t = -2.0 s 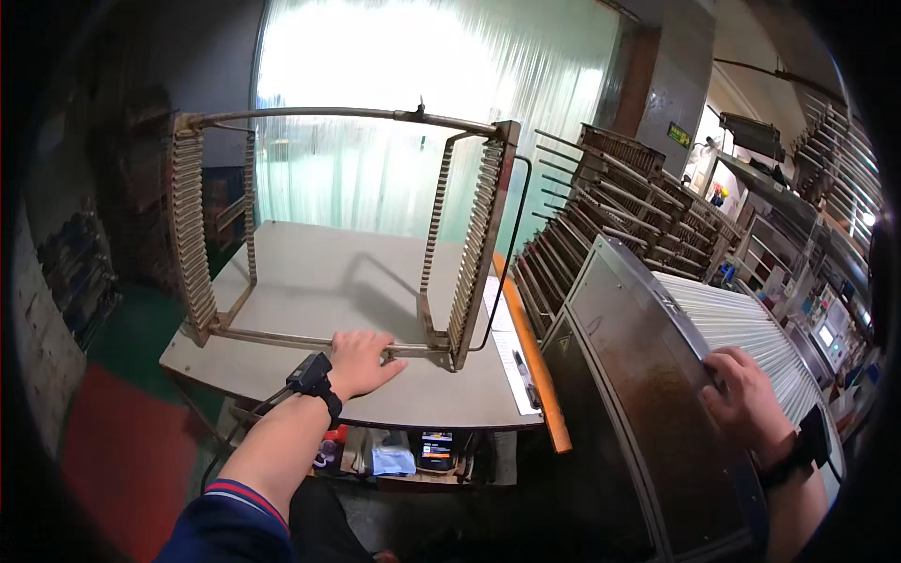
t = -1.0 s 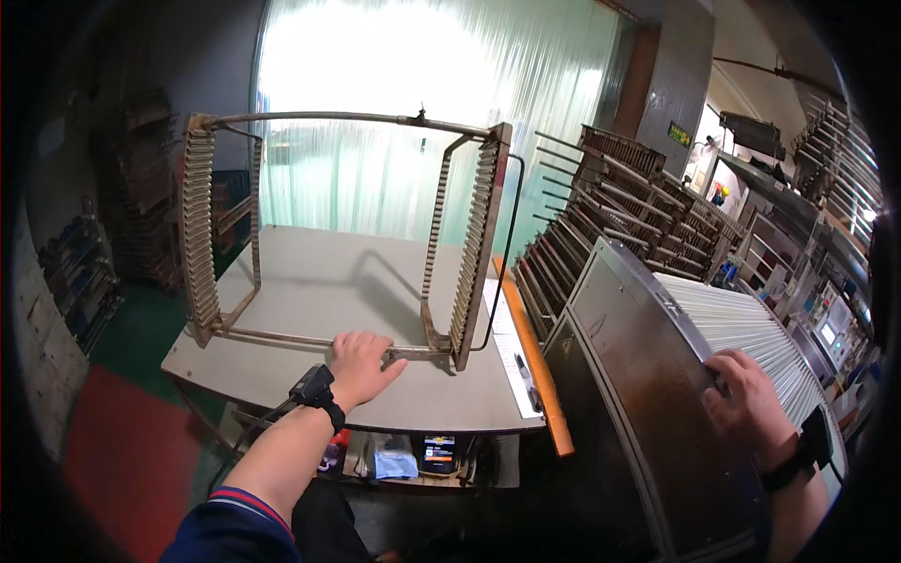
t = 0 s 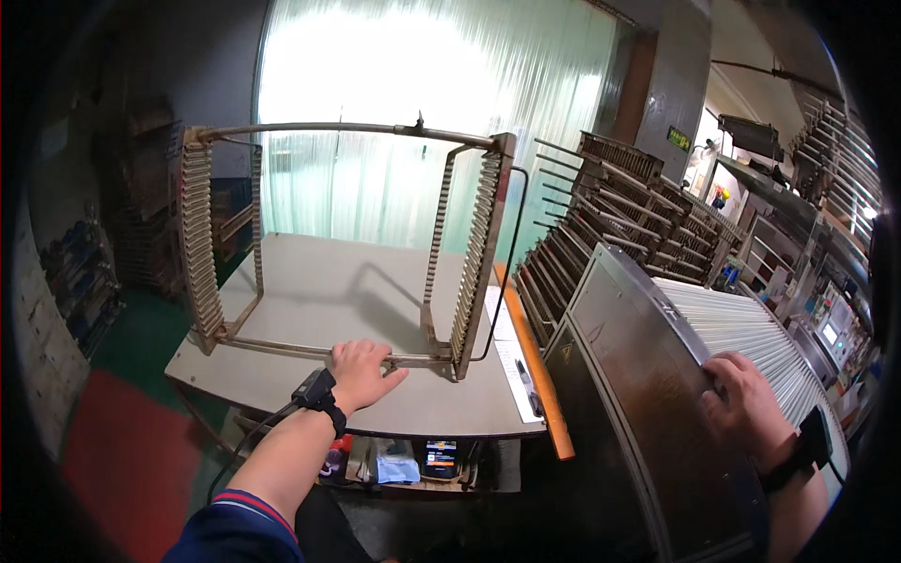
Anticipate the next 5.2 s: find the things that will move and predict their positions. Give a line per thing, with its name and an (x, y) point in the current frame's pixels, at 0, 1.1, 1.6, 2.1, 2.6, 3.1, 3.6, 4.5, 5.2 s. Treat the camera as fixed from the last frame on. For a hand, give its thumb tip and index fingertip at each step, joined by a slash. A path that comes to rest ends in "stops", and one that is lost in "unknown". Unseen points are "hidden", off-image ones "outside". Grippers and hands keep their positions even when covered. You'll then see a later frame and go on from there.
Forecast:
slotted metal rack frame: (346, 246) (343, 245) (335, 248) (332, 244) (326, 249) (351, 244) (359, 244) (371, 252) (349, 248)
left hand: (401, 372)/(386, 355) (404, 377)/(391, 359) (402, 379)/(391, 360) (405, 372)/(394, 354) (404, 376)/(394, 359) (399, 374)/(384, 365) (373, 361)/(369, 348) (379, 368)/(373, 361) (395, 373)/(390, 361)
right hand: (710, 402)/(712, 371) (711, 402)/(713, 372) (709, 399)/(711, 369) (713, 399)/(715, 372) (719, 399)/(721, 372) (707, 398)/(711, 380) (694, 393)/(699, 370) (695, 395)/(700, 376) (708, 396)/(711, 370)

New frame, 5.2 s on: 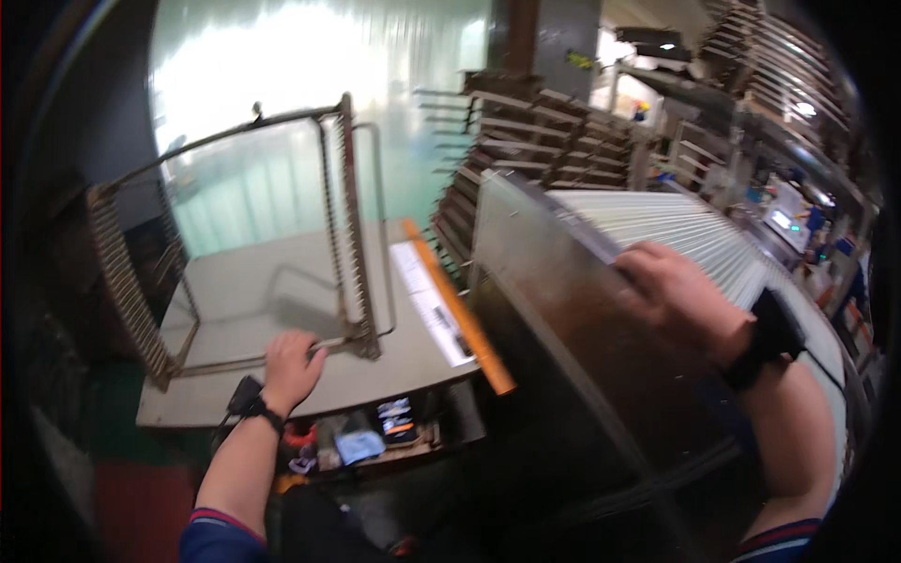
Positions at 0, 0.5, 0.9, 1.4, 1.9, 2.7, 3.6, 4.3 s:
left hand: (322, 355)/(314, 344) (407, 469)/(412, 460) (400, 454)/(398, 435) (361, 432)/(344, 434) (363, 434)/(350, 444) (312, 378)/(302, 351) (318, 372)/(304, 349) (321, 359)/(303, 360)

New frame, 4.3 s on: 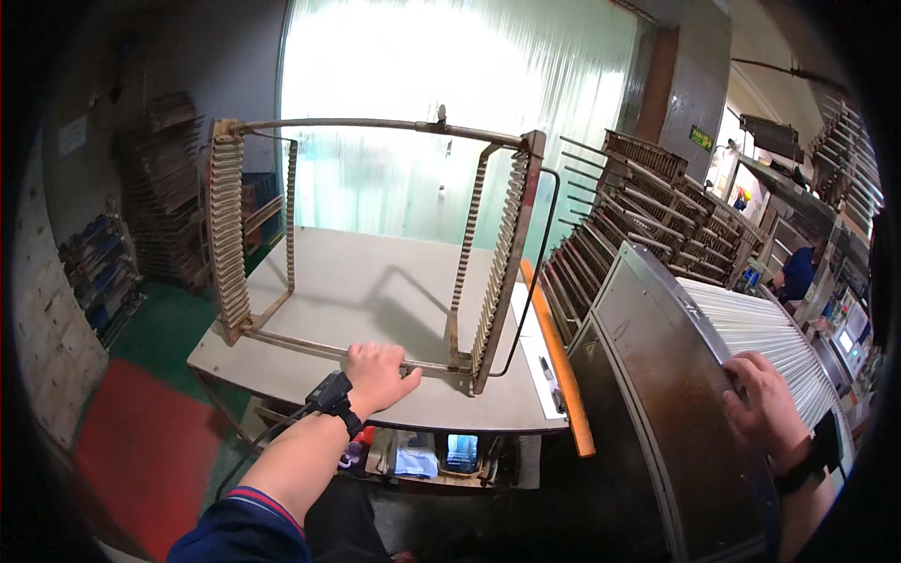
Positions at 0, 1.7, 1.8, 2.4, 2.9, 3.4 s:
left hand: (417, 372)/(397, 366) (421, 377)/(410, 362) stops
right hand: (730, 400)/(731, 370) (733, 397)/(735, 367) (733, 399)/(735, 369) (732, 401)/(733, 357) outside/(740, 545) outside/(723, 557)

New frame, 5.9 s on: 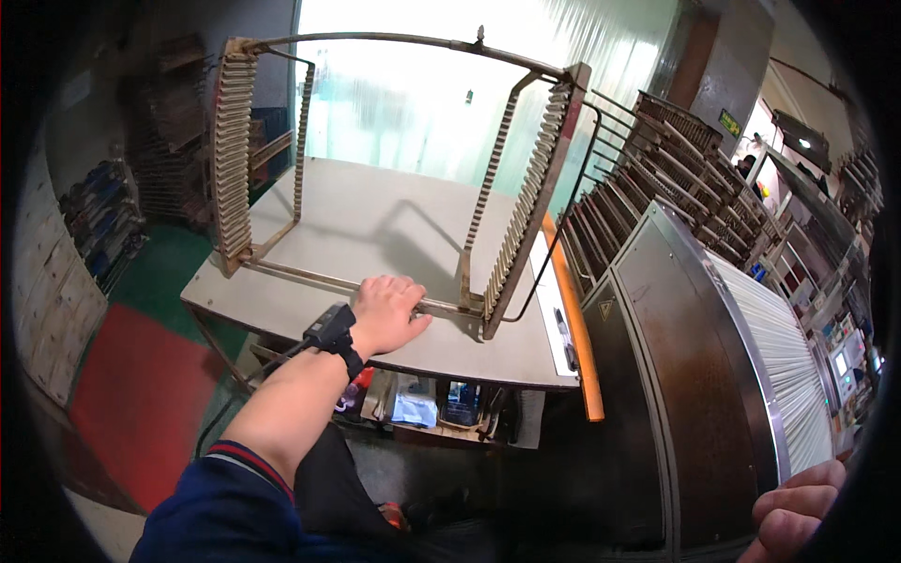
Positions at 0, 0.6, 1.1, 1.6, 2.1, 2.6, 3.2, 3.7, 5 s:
left hand: (426, 317)/(420, 294) (422, 298)/(411, 274) (431, 284)/(428, 253) (554, 358)/(545, 324) (552, 362)/(546, 330) (552, 361)/(548, 330) (550, 308)/(533, 283) (549, 305)/(534, 280) (416, 296)/(412, 269)
right hand: (744, 557)/(779, 522) (723, 534)/(746, 498) (759, 491)/(795, 448) (718, 522)/(755, 472) unknown

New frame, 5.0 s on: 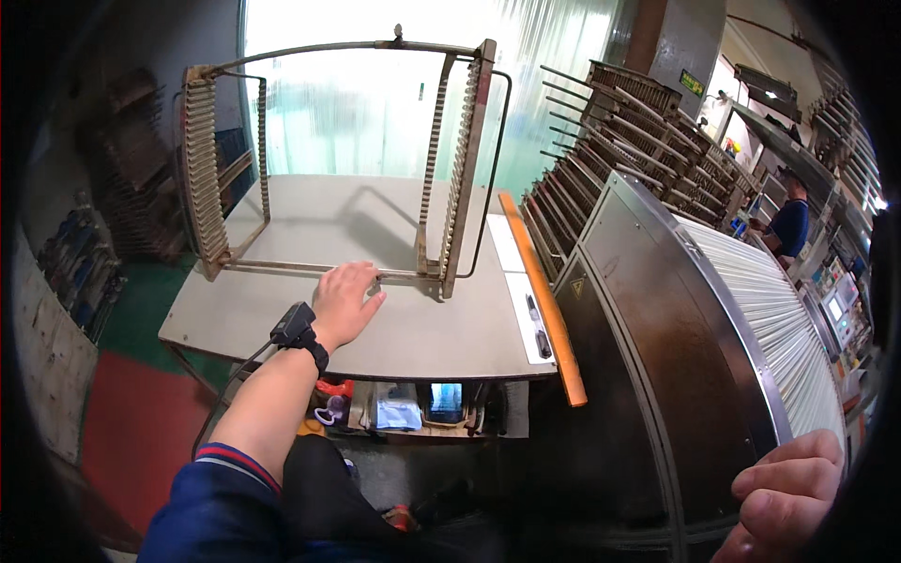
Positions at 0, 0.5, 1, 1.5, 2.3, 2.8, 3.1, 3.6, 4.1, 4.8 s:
right hand: (734, 540)/(757, 511) (724, 505)/(749, 476) unknown

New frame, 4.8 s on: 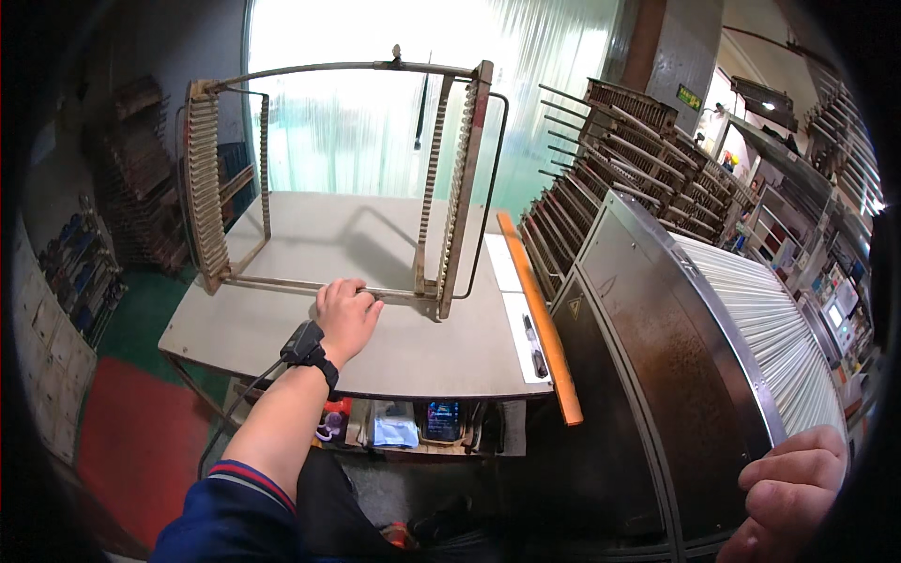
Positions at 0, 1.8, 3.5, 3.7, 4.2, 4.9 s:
right hand: (729, 520)/(727, 493) (747, 537)/(779, 507) (721, 545)/(736, 513) (719, 539)/(739, 509) (724, 526)/(759, 498) (717, 548)/(741, 512)

